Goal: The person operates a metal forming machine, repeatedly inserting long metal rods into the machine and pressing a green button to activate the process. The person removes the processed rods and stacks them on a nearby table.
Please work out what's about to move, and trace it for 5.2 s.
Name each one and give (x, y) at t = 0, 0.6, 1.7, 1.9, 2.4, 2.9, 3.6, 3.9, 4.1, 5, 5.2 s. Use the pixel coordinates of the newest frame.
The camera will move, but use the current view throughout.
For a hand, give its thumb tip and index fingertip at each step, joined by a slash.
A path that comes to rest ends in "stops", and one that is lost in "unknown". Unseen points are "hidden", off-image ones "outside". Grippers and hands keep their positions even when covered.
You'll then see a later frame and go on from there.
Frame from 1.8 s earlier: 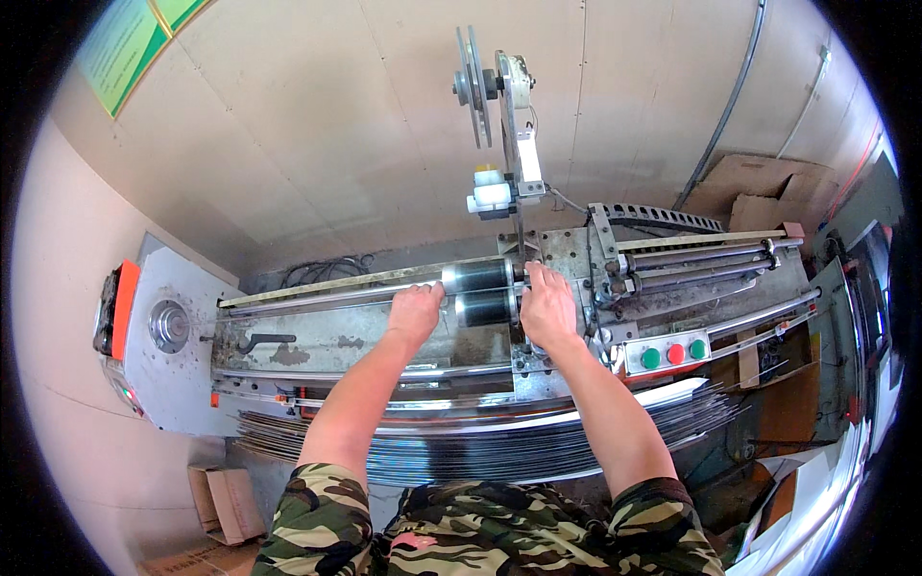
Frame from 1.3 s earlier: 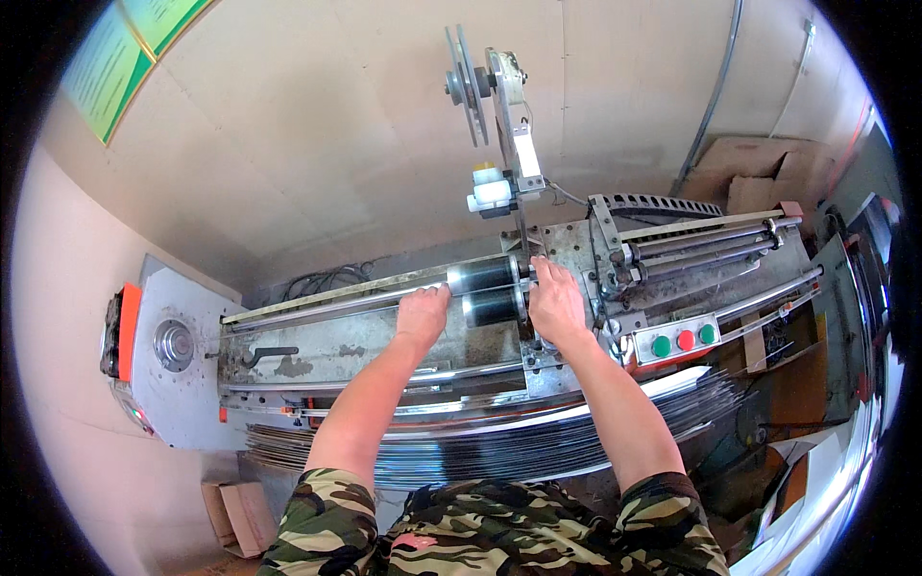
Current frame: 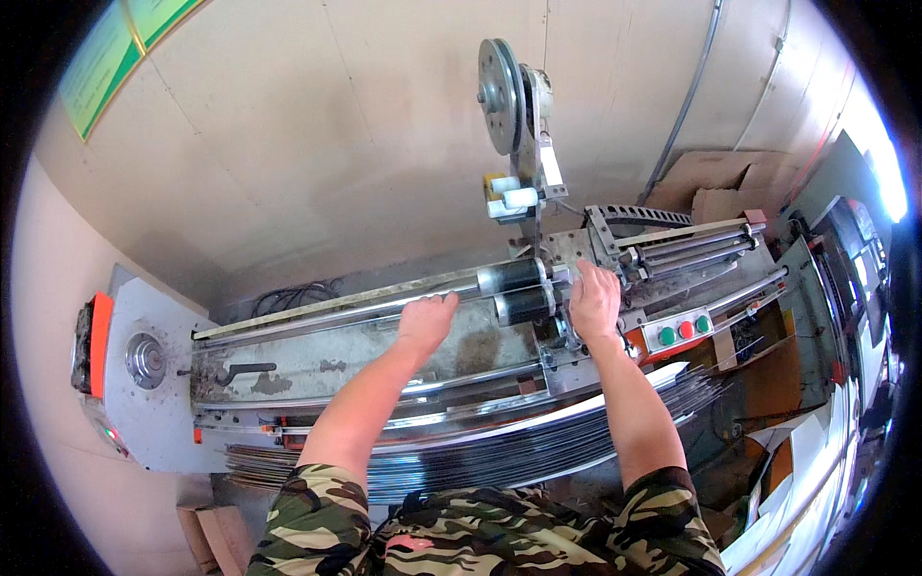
long thin metal rod: (468, 300) (391, 311) (342, 328) (339, 328) (394, 479) hidden hidden hidden hidden hidden hidden
long thin metal rod: hidden hidden hidden hidden hidden hidden (447, 430) (518, 424) (574, 380) (610, 306) (608, 302)
left hand: (443, 312)/(447, 303) (336, 333)/(345, 318) (197, 348)/(200, 341) (196, 348)/(195, 344) (317, 482)/(315, 472) (372, 458)/(375, 447) (358, 458)/(353, 450) (339, 460)/(329, 443) (388, 389)/(379, 361) (526, 258)/(536, 274) (526, 259)/(532, 272)
right hand: (578, 281)/(580, 264) (466, 316)/(466, 292) (312, 343)/(319, 329) (302, 337)/(308, 329) (470, 472)/(470, 465) (482, 445)/(483, 434) (475, 451)/(470, 439) (476, 447)/(482, 435) (508, 405)/(528, 396) (542, 344)/(570, 339) (541, 341)/(568, 335)

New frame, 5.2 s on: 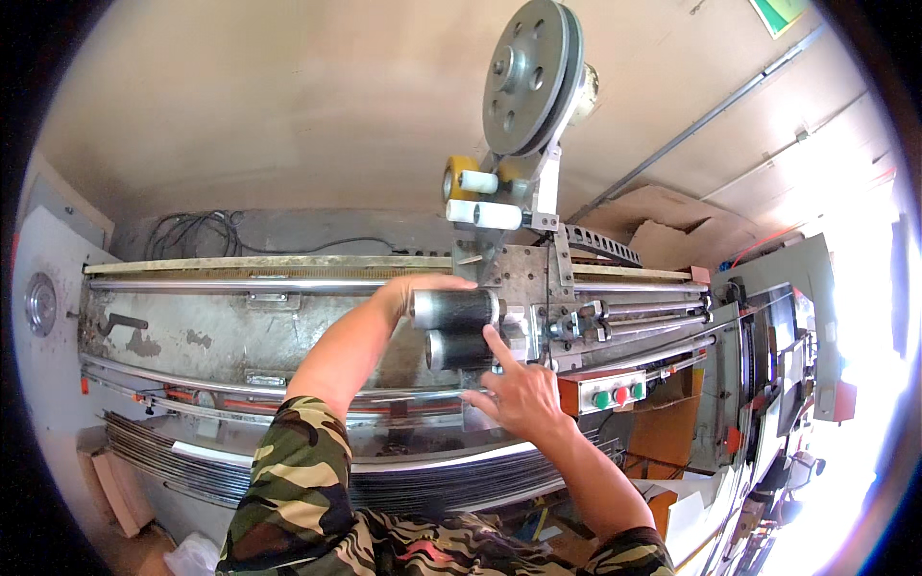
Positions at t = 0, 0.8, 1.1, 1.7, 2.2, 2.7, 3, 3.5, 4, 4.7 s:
long thin metal rod: (555, 372) (569, 363) (560, 330) (552, 318) (545, 312) (557, 309) (551, 302) (548, 300) (541, 304) (537, 312)
left hand: (470, 283)/(473, 296) (483, 307)/(473, 304) (476, 320)/(467, 320) (474, 328)/(464, 315) (459, 322)/(464, 309) (471, 319)/(455, 308) (468, 311)/(461, 301) (457, 311)/(461, 295) (455, 311)/(457, 298) (470, 355)/(475, 308)
right hand: (468, 398)/(500, 394) (538, 371)/(551, 362) (527, 333)/(538, 328) (529, 324)/(539, 318) (525, 320)/(535, 313) (594, 344)/(609, 327) (626, 381)/(636, 370) (631, 398)/(655, 383) (570, 326)/(578, 300) (528, 313)/(535, 308)

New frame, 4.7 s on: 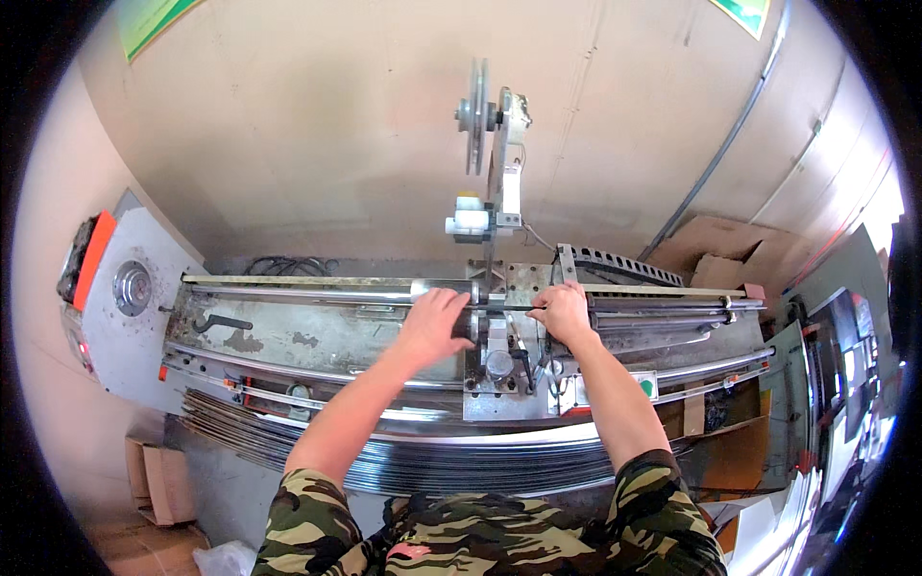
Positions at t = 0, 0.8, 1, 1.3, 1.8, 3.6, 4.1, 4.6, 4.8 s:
long thin metal rod: (530, 308) (437, 292) (408, 281) (347, 282) (348, 284) (401, 294) stops
left hand: (466, 339)/(466, 298) (366, 310)/(367, 289) (308, 302)/(310, 278) (260, 299)/(263, 274) (268, 292)/(270, 273) (266, 266)/(274, 260) (273, 266)/(280, 259) (278, 265)/(284, 258) (279, 265)/(287, 257)
right hand: (530, 315)/(538, 311) (482, 460)/(480, 420) (404, 501)/(390, 453) (294, 486)/(282, 433) (376, 386)/(397, 325) (494, 355)/(532, 295) (498, 349)/(539, 296) (475, 338)/(516, 293) (457, 328)/(498, 289)

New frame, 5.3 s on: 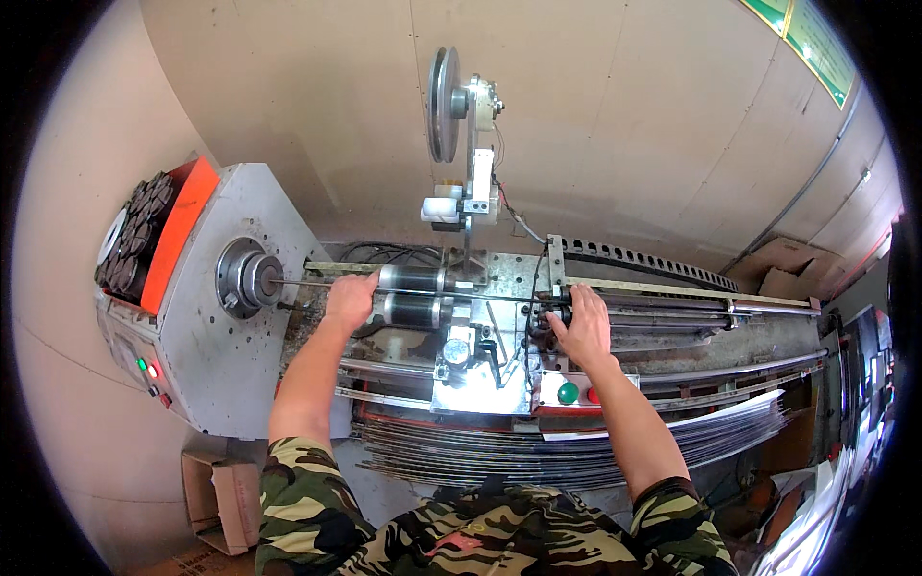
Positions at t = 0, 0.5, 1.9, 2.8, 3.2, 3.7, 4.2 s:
left hand: (366, 293)/(376, 277) (375, 291)/(384, 275) (394, 293)/(403, 279) (390, 294)/(402, 279) (389, 294)/(402, 280) (390, 296)/(402, 282) (396, 297)/(408, 285)
right hand: (552, 316)/(576, 288) (560, 315)/(582, 287) (577, 312)/(593, 289) (587, 309)/(602, 288) (576, 303)/(590, 285) (554, 300)/(564, 285) (534, 298)/(539, 286)

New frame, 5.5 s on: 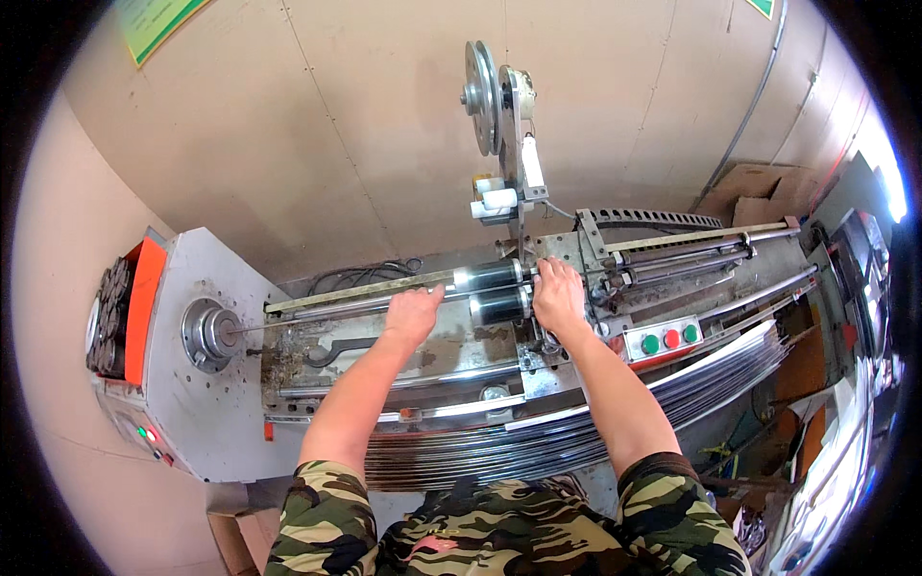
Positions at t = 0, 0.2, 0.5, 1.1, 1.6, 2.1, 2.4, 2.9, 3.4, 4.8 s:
long thin metal rod: (475, 292) (486, 291) (485, 292) (491, 291) (497, 293) (492, 295) (487, 296) (479, 296) (478, 298) (494, 299)
left hand: (429, 304)/(436, 294) (428, 305)/(437, 291) (422, 306)/(435, 291) (424, 308)/(431, 299) (433, 307)/(441, 299) (452, 308)/(457, 297) (457, 306)/(459, 301) (461, 301)/(463, 295) (454, 304)/(455, 298) (449, 313)/(454, 307)

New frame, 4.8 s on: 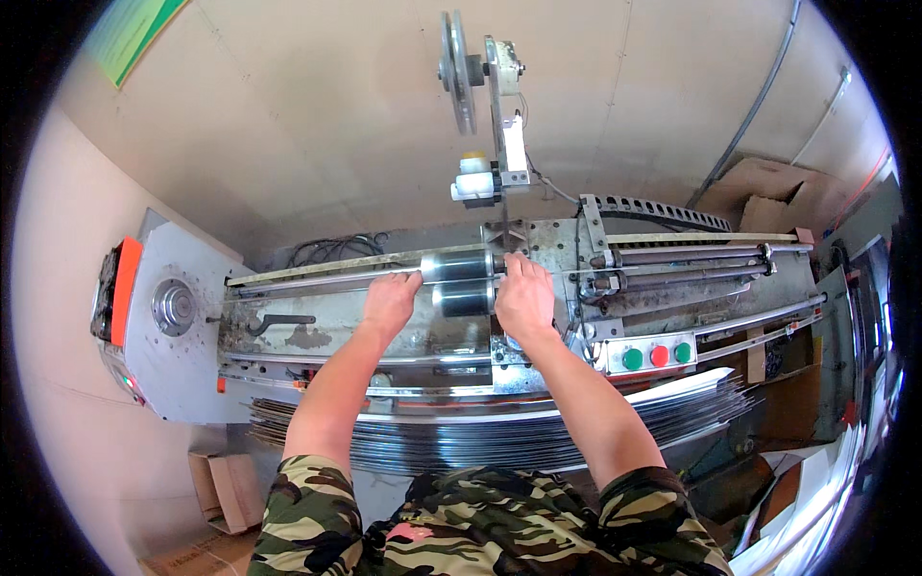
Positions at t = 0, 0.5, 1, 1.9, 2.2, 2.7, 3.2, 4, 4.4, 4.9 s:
long thin metal rod: (454, 281) (454, 282) (455, 282) (449, 282) (447, 282) (450, 283) (446, 283) (443, 283) (419, 284) (365, 290)
left hand: (408, 290)/(413, 284) (418, 290)/(422, 285) (424, 289)/(428, 285) (424, 290)/(429, 285) (425, 289)/(430, 283) (424, 289)/(429, 283) (424, 289)/(432, 280) (421, 288)/(428, 281) (389, 290)/(396, 284) (313, 299)/(323, 290)
right hand: (505, 281)/(509, 256) (513, 282)/(517, 256) (517, 278)/(521, 255) (518, 278)/(525, 255) (518, 277)/(525, 254) (518, 277)/(525, 253) (520, 275)/(527, 252) (521, 277)/(520, 250) (510, 280)/(510, 259) (386, 303)/(397, 275)

